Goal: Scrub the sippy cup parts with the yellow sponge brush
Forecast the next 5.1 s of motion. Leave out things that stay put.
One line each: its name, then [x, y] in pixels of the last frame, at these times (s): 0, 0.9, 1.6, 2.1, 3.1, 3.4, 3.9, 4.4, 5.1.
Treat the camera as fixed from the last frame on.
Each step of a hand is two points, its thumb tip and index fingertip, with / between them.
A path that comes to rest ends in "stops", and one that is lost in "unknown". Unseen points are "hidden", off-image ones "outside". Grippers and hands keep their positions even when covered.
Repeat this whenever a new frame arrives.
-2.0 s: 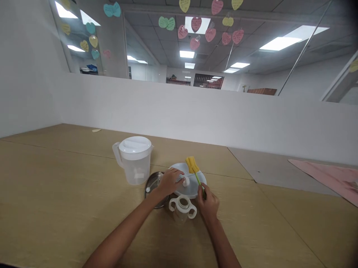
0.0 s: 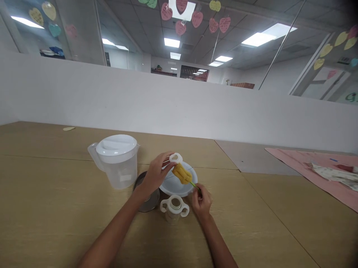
yellow sponge brush with green handle: [186, 179] [191, 173] [193, 172] [199, 139] [198, 157] [198, 157] [190, 160] [181, 168] [185, 171]
white screw ring: [176, 159] [156, 168] [150, 185] [145, 197] stops
clear sippy cup with white handles: [175, 208] [175, 208] [175, 208] [180, 215] [163, 171] [165, 171] [167, 170] [168, 171] [170, 174]
left hand: [175, 163]/[175, 155] [159, 171]/[160, 157] [171, 201]/[173, 186] [177, 226]/[183, 207] [176, 177]/[174, 159] [174, 177]/[174, 158] [175, 178]/[174, 158] [177, 180]/[177, 161] [178, 185]/[180, 163]
right hand: [195, 191]/[194, 187] [197, 188]/[196, 184] [199, 188]/[198, 182] [206, 150]/[215, 143] [215, 147]/[217, 152] [212, 147]/[216, 153] [195, 156]/[201, 155] [187, 159]/[187, 171] [191, 163]/[191, 178]

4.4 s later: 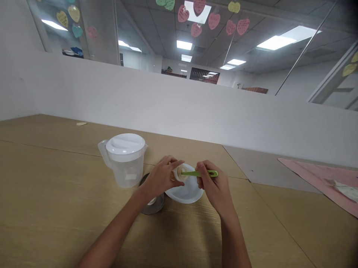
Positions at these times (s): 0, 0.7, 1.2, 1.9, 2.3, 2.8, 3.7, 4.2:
yellow sponge brush with green handle: [191, 173] [196, 178] [201, 176] [202, 176] [198, 176] [202, 174] [207, 174] [225, 166]
clear sippy cup with white handles: [175, 174] [177, 178] [174, 174] [172, 172] [172, 172] [172, 170] [171, 170] [168, 168]
left hand: [185, 185]/[186, 164] [185, 190]/[189, 167] [182, 184]/[184, 164] [180, 182]/[183, 163] [181, 181]/[184, 163] [178, 179]/[181, 162] [178, 178]/[180, 162] [171, 175]/[181, 167]
right hand: [198, 165]/[196, 177] [203, 169]/[201, 185] [210, 170]/[204, 180] [210, 170]/[202, 179] [203, 168]/[196, 178] [205, 165]/[197, 173] [214, 166]/[206, 172] [232, 162]/[228, 166]

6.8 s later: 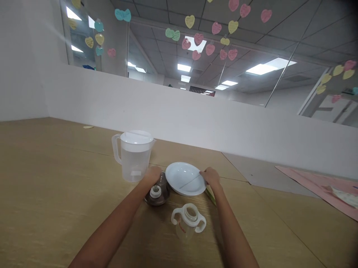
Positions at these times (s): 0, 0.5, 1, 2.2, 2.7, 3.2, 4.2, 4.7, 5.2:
clear silicone spout: hidden [171, 154] [165, 177] [179, 189] [176, 185] [176, 184] [174, 182] [175, 183] [172, 183]
thin wire straw brush: [191, 180] [198, 173] [194, 172] [185, 174] [180, 175] [178, 175] [172, 178] hidden hidden
left hand: [164, 175]/[162, 176] [163, 161]/[164, 162] [170, 178]/[172, 178] [173, 186]/[180, 188] [174, 186]/[178, 190] [175, 186]/[178, 190] [172, 183]/[176, 186] stops
right hand: [201, 173]/[204, 177] [205, 162]/[204, 164] [196, 157]/[194, 159] [204, 152]/[198, 158] [190, 159]/[185, 161] [187, 159]/[182, 162] [176, 175]/[177, 186] [176, 176]/[177, 187] [178, 179]/[179, 185]

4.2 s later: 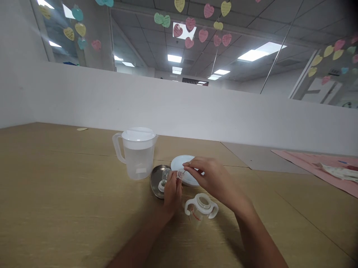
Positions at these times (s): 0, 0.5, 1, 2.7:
right hand: [186, 168]/[187, 178] [184, 168]/[186, 179] [185, 171]/[186, 177] [194, 165]/[183, 169]

